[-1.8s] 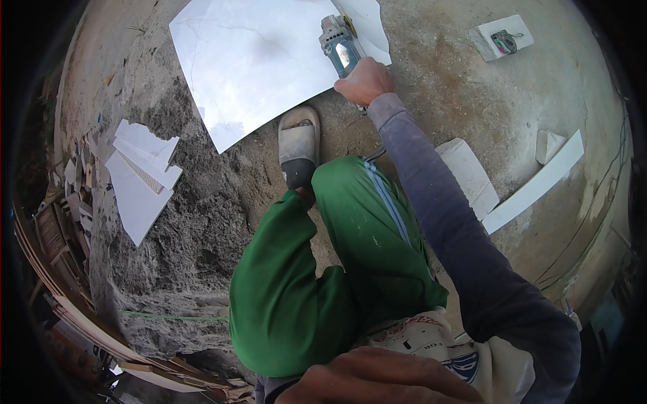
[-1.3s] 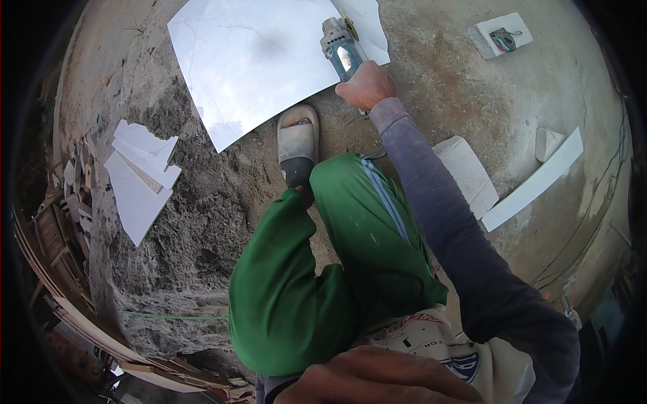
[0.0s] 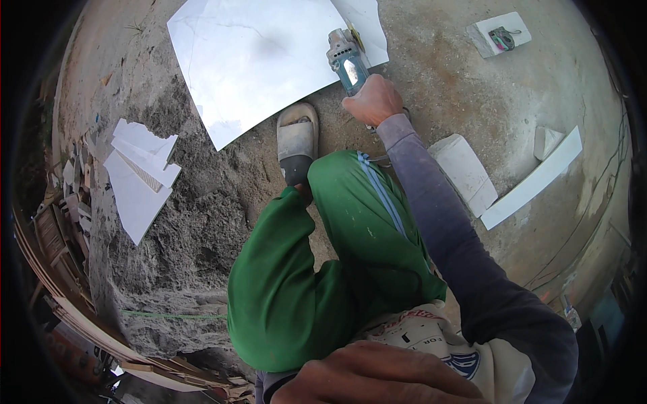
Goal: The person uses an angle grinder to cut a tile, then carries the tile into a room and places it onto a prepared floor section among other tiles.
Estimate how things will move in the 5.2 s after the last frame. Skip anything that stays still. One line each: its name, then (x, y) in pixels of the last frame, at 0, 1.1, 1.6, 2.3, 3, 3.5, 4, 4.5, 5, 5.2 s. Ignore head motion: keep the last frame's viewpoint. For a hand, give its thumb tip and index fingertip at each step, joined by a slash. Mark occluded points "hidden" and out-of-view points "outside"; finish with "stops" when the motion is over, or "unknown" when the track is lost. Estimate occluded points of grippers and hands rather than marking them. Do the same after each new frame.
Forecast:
teal angle grinder: (350, 66) (358, 71) (353, 70) (356, 77) (392, 93) (413, 79) (418, 91) (395, 76) (465, 93) (506, 103)
right hand: (351, 101)/(364, 96) (359, 109)/(376, 102) (355, 107)/(367, 102) (357, 113)/(370, 108) (388, 132)/(402, 126) (403, 128)/(410, 119) (402, 122)/(401, 116) (387, 123)/(406, 114) (442, 107)/(441, 113) (489, 100)/(488, 105)

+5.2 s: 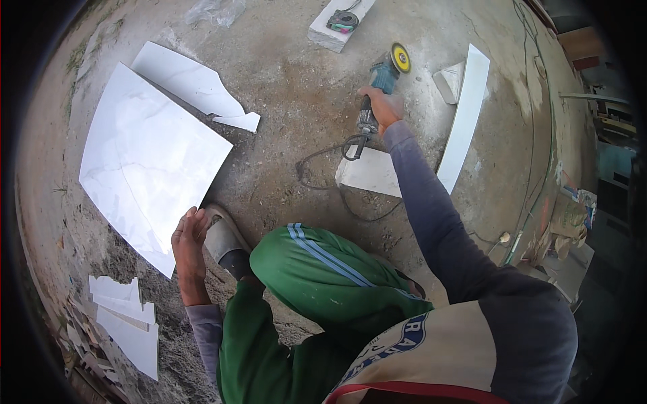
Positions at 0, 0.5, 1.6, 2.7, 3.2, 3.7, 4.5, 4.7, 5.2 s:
teal angle grinder: (382, 81) (412, 75) (408, 86) (408, 86) (408, 86) (408, 86) (408, 86) (408, 86) hidden
left hand: (188, 212)/(195, 208) (188, 247)/(199, 242) (137, 244)/(156, 251) unknown
right hand: (364, 90)/(367, 95) (396, 77)/(411, 89) (196, 124)/(217, 130) unknown

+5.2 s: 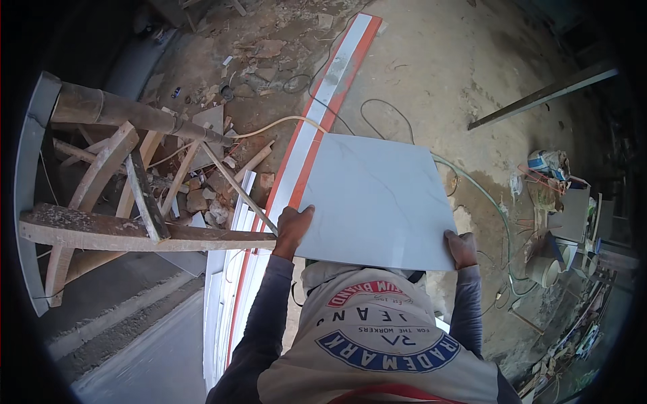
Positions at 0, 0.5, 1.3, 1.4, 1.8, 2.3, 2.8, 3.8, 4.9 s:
large white marble tile: (374, 200) (359, 86) (249, 34) (233, 33) (184, 34) (142, 35) (120, 51) (98, 54) (93, 47)
left hand: (313, 211)/(301, 220) (308, 107)/(296, 124) (225, 69)/(224, 81) (214, 68)/(216, 79) (165, 58)/(165, 63) (126, 55)/(127, 58) (111, 77)/(111, 79) (85, 75)/(85, 77) (82, 65)/(81, 66)
right hand: (448, 233)/(451, 246) (433, 102)/(441, 110) (290, 3)/(305, 3) outside (217, 4)/outside (162, 10)/(169, 6) (131, 26)/(136, 21) (107, 36)/(112, 33) (100, 35)/(104, 33)

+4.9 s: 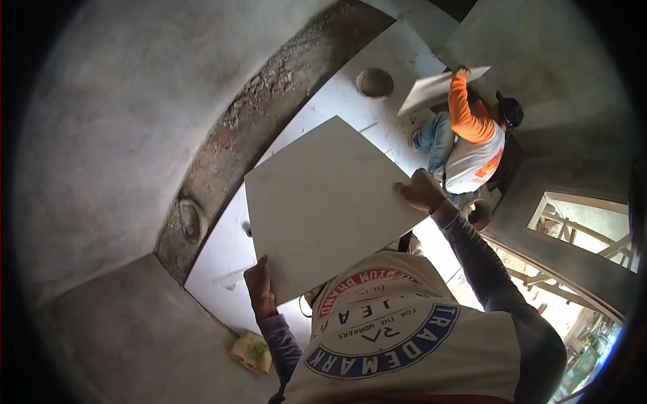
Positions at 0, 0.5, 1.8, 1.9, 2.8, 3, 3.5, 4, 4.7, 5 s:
large white marble tile: (329, 204) (293, 98) outside outside outside outside outside outside (554, 39) (570, 61)
left hand: (263, 257)/(268, 273) (232, 131)/(234, 137) outside outside outside outside outside outside (548, 22)/(543, 17) (565, 42)/(562, 41)
right hand: (398, 187)/(415, 187) (359, 87)/(378, 97) outside outside outside outside outside outside/(509, 2) (555, 50)/(552, 51) (568, 66)/(566, 67)

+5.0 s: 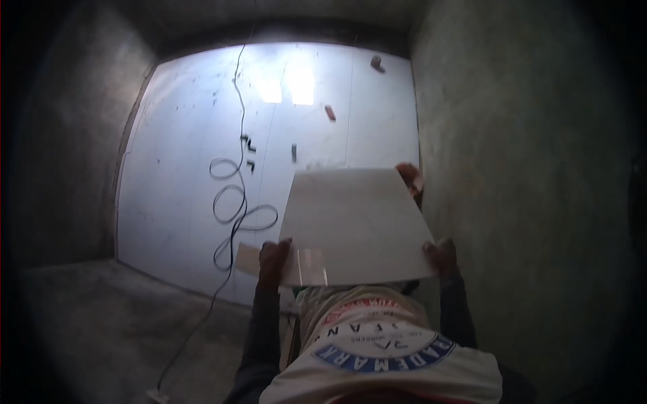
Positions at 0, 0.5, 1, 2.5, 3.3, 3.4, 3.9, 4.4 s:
large white marble tile: (354, 226) (317, 141) (271, 80) (239, 16) (263, 1) (266, 1) (285, 13) (279, 29)
left hand: (294, 251)/(282, 253) (256, 161)/(244, 173) (222, 100)/(222, 114) (202, 33)/(201, 39) (233, 7)/(230, 11) (236, 5)/(234, 9) (260, 8)/(257, 11) (263, 5)/(257, 10)
right hand: (425, 253)/(435, 258) (396, 160)/(410, 166) (336, 72)/(350, 78) (272, 2)/(281, 4) outside outside/(301, 2) (310, 17)/(313, 22) (325, 34)/(329, 38)

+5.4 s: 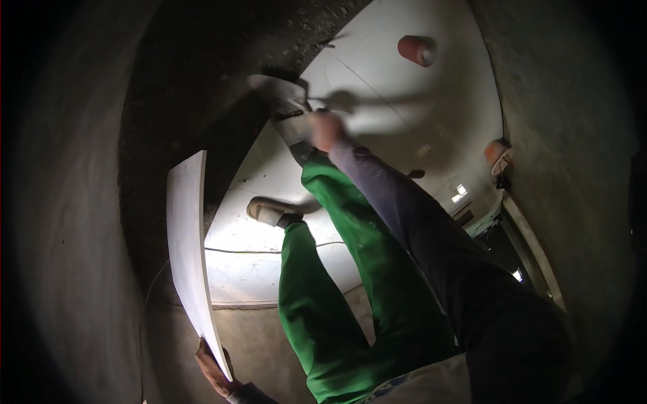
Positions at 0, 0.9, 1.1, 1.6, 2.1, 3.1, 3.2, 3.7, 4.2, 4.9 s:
large white marble tile: (188, 247) (198, 237) (208, 221) (230, 238) (242, 244) (232, 135) (256, 128) (253, 130) (250, 159) (264, 170)
wooden-handled trowel: (291, 98) (365, 128) stops
left hand: (205, 341)/(216, 346) (204, 327)/(217, 325) (222, 308)/(233, 303) (253, 259)/(267, 257) (177, 279)/(182, 274) (198, 212)/(203, 204) (197, 209)/(205, 201) (206, 207)/(214, 205) (198, 215)/(205, 215) (202, 228)/(210, 227)
right hand: (311, 135)/(314, 122) (290, 219)/(294, 214) (290, 333)/(265, 304) (280, 264)/(290, 237) (271, 226)/(278, 214) (317, 140)/(317, 114) (334, 133)/(334, 108) (350, 104)/(345, 83) (369, 85)/(360, 68) (325, 59)/(312, 51)

